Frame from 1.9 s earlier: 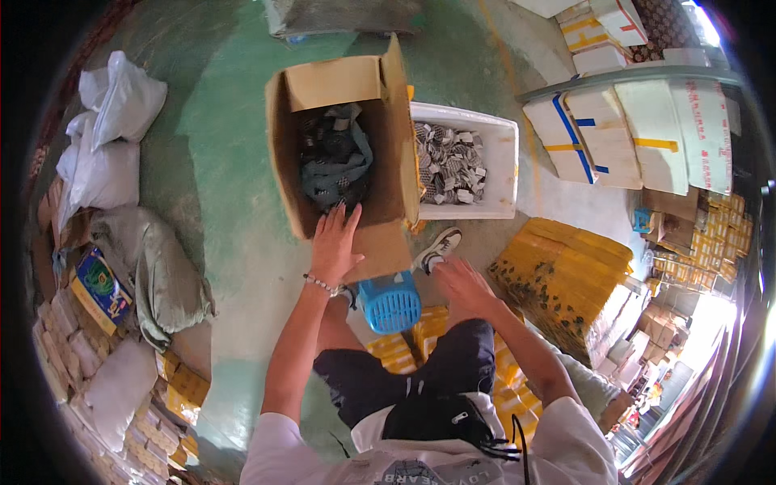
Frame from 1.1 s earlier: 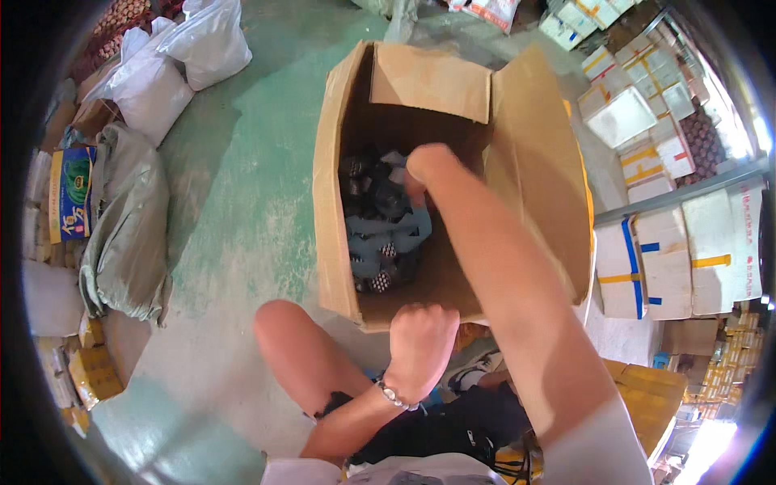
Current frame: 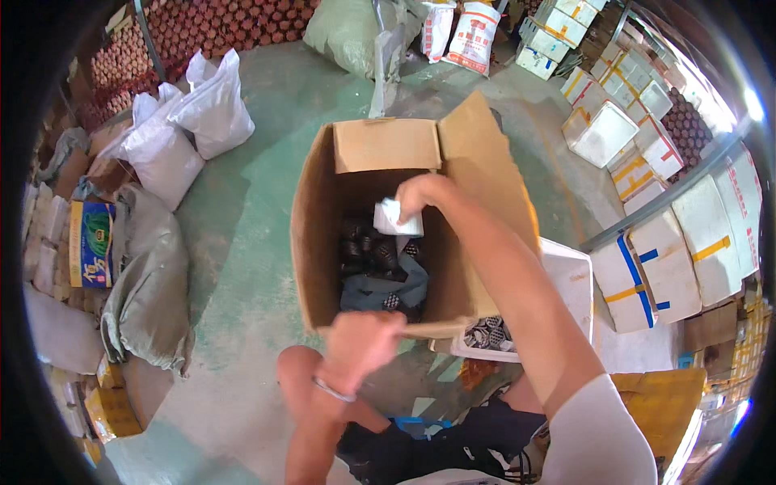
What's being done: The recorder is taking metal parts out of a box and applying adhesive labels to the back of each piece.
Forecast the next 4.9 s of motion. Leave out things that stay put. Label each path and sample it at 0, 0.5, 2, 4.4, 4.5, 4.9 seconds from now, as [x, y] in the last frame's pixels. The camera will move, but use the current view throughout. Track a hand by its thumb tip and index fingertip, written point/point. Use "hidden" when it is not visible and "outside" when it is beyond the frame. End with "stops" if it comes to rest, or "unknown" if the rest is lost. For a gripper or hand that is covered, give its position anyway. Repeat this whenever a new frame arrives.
open brown cardboard box: [400, 224] [489, 445] [489, 445] [489, 445] [489, 445] [454, 424]
folded strip of white labels on blue backing: [398, 218] [397, 242] [447, 319] hidden hidden [444, 344]
left hand: [398, 332]/[389, 331] [363, 282]/[382, 227] [450, 272]/[452, 265] unknown
right hand: [403, 222]/[406, 208] [411, 270]/[393, 206] [616, 430]/[620, 406] [728, 362]/[725, 346] [717, 376]/[717, 355] [528, 391]/[545, 350]

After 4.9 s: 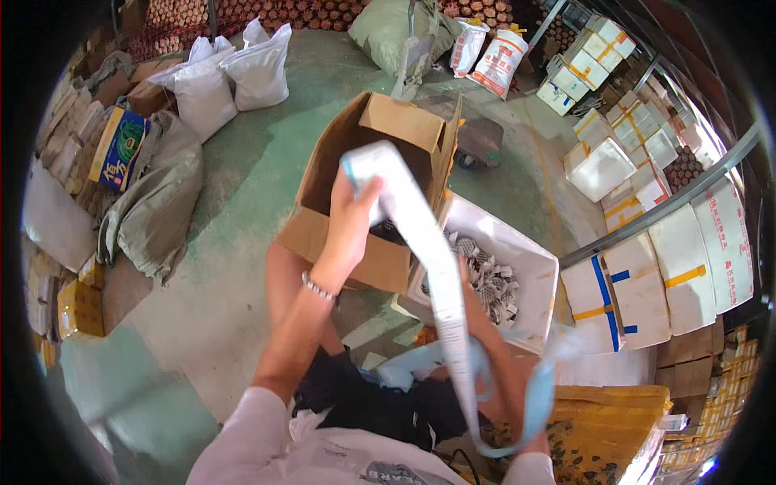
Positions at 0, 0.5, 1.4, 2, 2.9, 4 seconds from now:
open brown cardboard box: [373, 194] [320, 166] [323, 176] [324, 182] [357, 180] [379, 175]
folded strip of white labels on blue backing: [386, 182] [289, 193] [322, 207] [322, 231] [295, 325] [266, 203]
left hand: [383, 171]/[375, 149] [303, 163]/[311, 147] [315, 213]/[315, 190] [319, 222]/[320, 207] [323, 260]/[328, 255] [380, 166]/[377, 169]
right hand: [461, 300]/[484, 278] [307, 257]/[346, 239] [340, 274]/[351, 238] [374, 227]/[372, 211] [390, 293]/[386, 289] [406, 294]/[405, 251]

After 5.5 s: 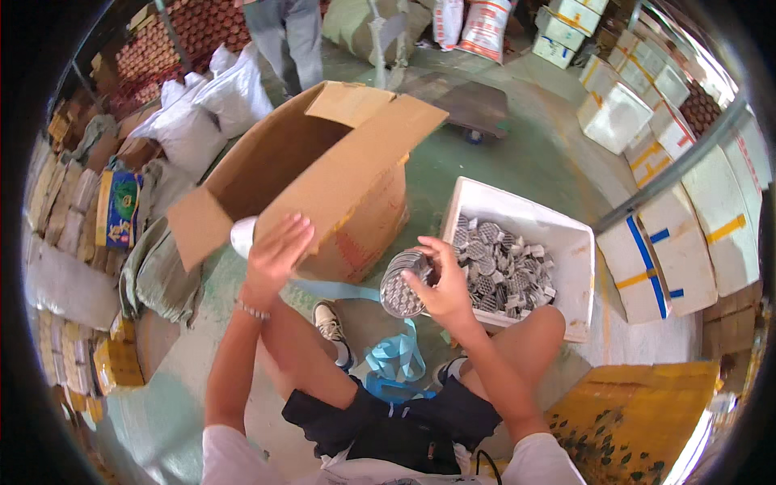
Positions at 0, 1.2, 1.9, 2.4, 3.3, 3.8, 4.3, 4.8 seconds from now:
open brown cardboard box: [315, 182] [333, 183] stops
stack of perforated metal parts: [406, 285] [452, 304] [453, 334] [441, 326] [422, 328] [419, 337] [417, 327] [410, 316]
left hand: [307, 235]/[313, 222] [443, 326]/[455, 264] [429, 334]/[455, 311] [432, 338]/[446, 302] [417, 316]/[438, 288] [416, 325]/[437, 304] [413, 311]/[446, 316] [403, 300]/[428, 287]
right hand: [406, 271]/[423, 236] [440, 310]/[493, 271] [469, 323]/[459, 311] [467, 314]/[465, 302] [480, 308]/[486, 287] [460, 324]/[459, 314] [466, 320]/[464, 325] [469, 313]/[476, 303]

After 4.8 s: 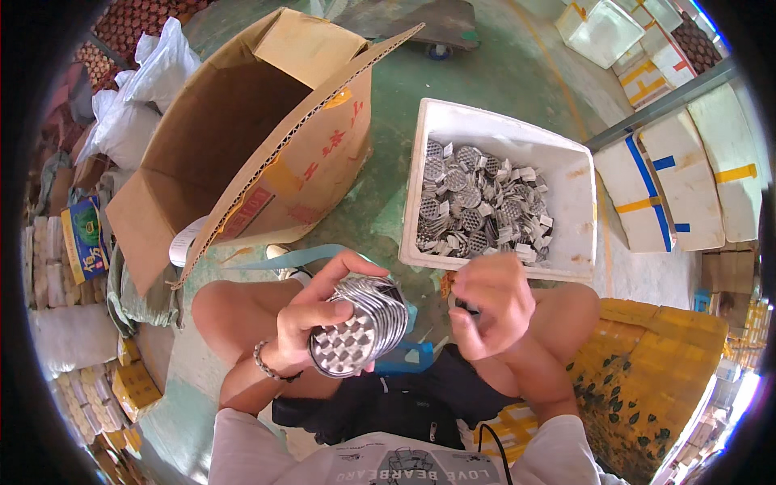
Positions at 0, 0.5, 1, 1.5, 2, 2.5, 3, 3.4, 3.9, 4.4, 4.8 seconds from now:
stack of perforated metal parts: [359, 325] [375, 334] [369, 292] [376, 296] [390, 270] [396, 276] [406, 264] [412, 257] [409, 266] [415, 251] [426, 244]
left hand: [342, 310]/[382, 273] [376, 314]/[396, 284] [357, 278]/[385, 255] [360, 276]/[386, 259] [364, 258]/[397, 232] [425, 313]/[413, 252] [420, 300]/[426, 238] [409, 295]/[394, 231] [399, 269]/[399, 258] [394, 261]/[394, 253] [406, 244]/[402, 235]
right hand: [442, 304]/[450, 296] [425, 294]/[424, 285] [428, 257]/[409, 245] [405, 274]/[402, 268] [416, 264]/[422, 253] [417, 271]/[424, 263] [429, 272]/[438, 258] [402, 287]/[413, 218] [407, 289]/[403, 217] [392, 268]/[411, 218] [404, 255]/[426, 212]

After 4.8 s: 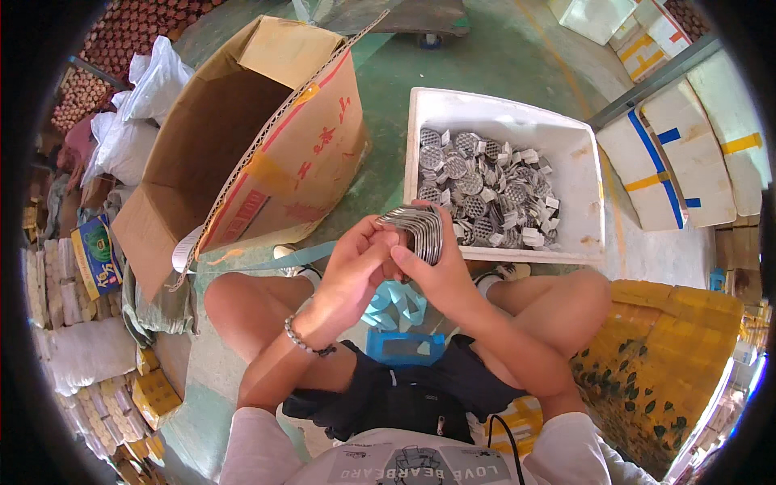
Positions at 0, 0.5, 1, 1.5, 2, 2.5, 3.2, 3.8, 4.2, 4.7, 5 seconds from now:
stack of perforated metal parts: [416, 233] [426, 219] [417, 228] [472, 209] [440, 231] [424, 215] [423, 225] [462, 204] [492, 277] [472, 371] [470, 370]
left hand: [393, 234]/[390, 225] [413, 226]/[415, 216] [392, 222]/[406, 226] [407, 258]/[404, 255] [406, 252]/[408, 248] [398, 253]/[396, 252] [382, 252]/[380, 248] [342, 242]/[342, 246] [208, 338]/[222, 348] [300, 350]/[304, 350] [308, 346]/[311, 344]
right hand: [393, 245]/[416, 201] [412, 222]/[431, 183] [394, 260]/[427, 195] [477, 192]/[446, 194] [433, 227]/[424, 214] [415, 220]/[420, 202] [426, 222]/[398, 214] [477, 188]/[448, 187] [520, 294]/[465, 223] [480, 367]/[454, 336] [476, 381]/[465, 342]

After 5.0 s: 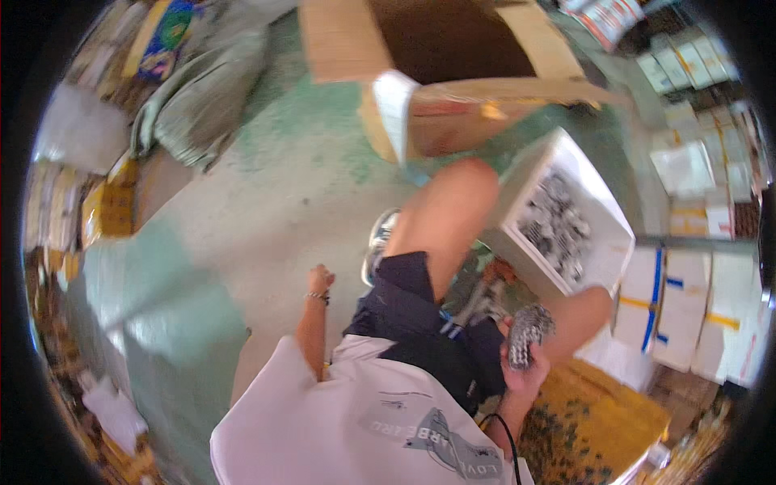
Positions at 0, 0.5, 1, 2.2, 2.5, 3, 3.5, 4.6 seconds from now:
stack of perforated metal parts: [527, 335] [518, 370] [488, 375] [532, 302] [514, 230] [516, 241] [532, 268] [654, 353]
left hand: [323, 254]/[325, 253] [426, 281]/[416, 275] [385, 236]/[374, 240] [476, 245]/[489, 218] [439, 243]/[447, 212] [523, 254]/[522, 232] [551, 265]/[540, 251] [669, 345]/[660, 352]
right hand: [536, 342]/[529, 313] [522, 366]/[524, 346] [487, 376]/[485, 363] [543, 301]/[545, 289] [520, 237]/[533, 225] [507, 249]/[526, 235] [588, 404]/[592, 402] outside

